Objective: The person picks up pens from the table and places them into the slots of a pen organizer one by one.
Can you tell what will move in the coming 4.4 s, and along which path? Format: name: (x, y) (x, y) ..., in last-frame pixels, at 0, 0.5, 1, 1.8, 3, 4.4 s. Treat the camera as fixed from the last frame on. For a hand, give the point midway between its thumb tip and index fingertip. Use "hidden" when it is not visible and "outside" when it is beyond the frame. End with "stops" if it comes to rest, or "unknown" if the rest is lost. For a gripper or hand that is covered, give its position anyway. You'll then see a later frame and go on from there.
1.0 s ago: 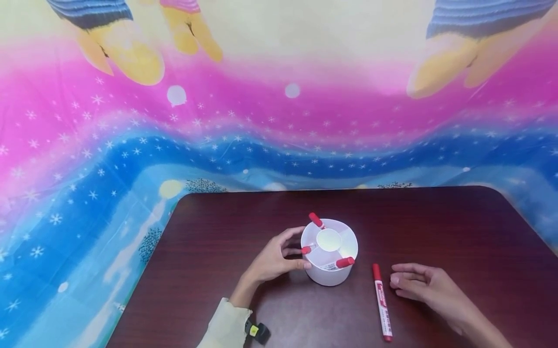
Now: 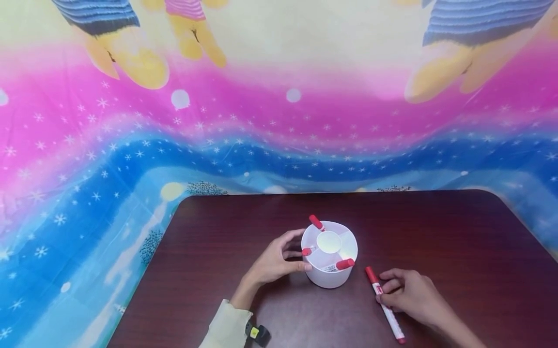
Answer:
white marker with red cap: (385, 304) (382, 292) (388, 246) (368, 218) (359, 223) (353, 226)
right hand: (381, 290) (382, 279) (392, 235) (375, 209) (366, 213) (358, 216)

